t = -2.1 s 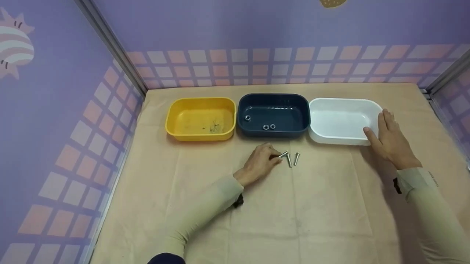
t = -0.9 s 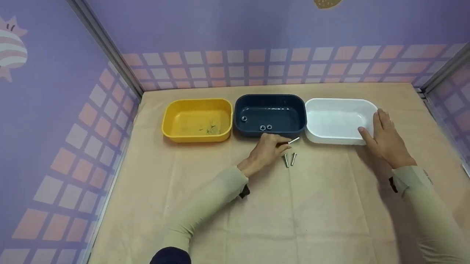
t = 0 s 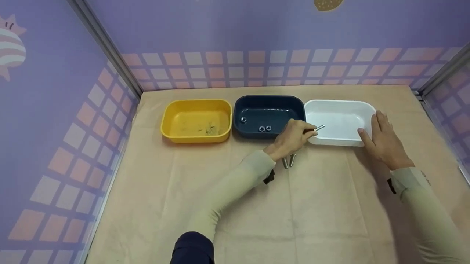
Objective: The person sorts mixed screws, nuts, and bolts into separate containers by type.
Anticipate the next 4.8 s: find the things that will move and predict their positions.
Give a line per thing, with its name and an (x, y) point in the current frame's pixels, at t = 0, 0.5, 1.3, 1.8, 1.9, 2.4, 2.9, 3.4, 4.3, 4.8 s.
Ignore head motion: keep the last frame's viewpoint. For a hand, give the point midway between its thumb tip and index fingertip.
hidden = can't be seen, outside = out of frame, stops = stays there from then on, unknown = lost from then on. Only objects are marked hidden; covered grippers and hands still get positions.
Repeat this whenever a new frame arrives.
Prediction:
silver bolt: (319, 128) (326, 120) (323, 129) (321, 135) stops
left hand: (315, 128) (323, 119) (320, 109) (321, 108) (321, 108) (321, 112) (314, 122) (303, 137) (286, 154) (285, 157)

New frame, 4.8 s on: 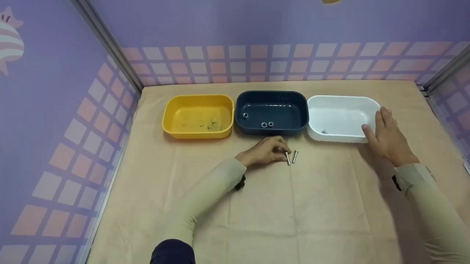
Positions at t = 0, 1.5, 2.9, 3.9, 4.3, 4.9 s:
silver bolt: (288, 158) (289, 155) (316, 137) (334, 113) (337, 105) (330, 121)
left hand: (287, 154) (285, 152) (310, 138) (330, 114) (334, 106) (335, 96)

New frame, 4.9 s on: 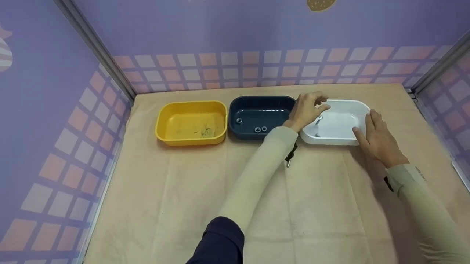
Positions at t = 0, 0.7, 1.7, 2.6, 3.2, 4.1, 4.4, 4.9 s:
left hand: (326, 100) (321, 106) (313, 129) (296, 149) (291, 156) (292, 160) (291, 162) (291, 164)

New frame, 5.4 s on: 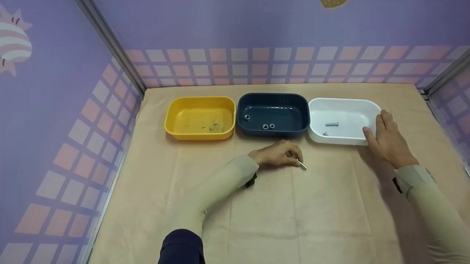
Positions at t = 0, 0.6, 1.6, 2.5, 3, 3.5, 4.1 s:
silver bolt: (302, 165) (308, 157) (329, 140) (343, 114) (340, 100) (325, 120) hidden
left hand: (298, 161) (304, 155) (324, 138) (339, 112) (337, 99) (337, 97) (331, 98)

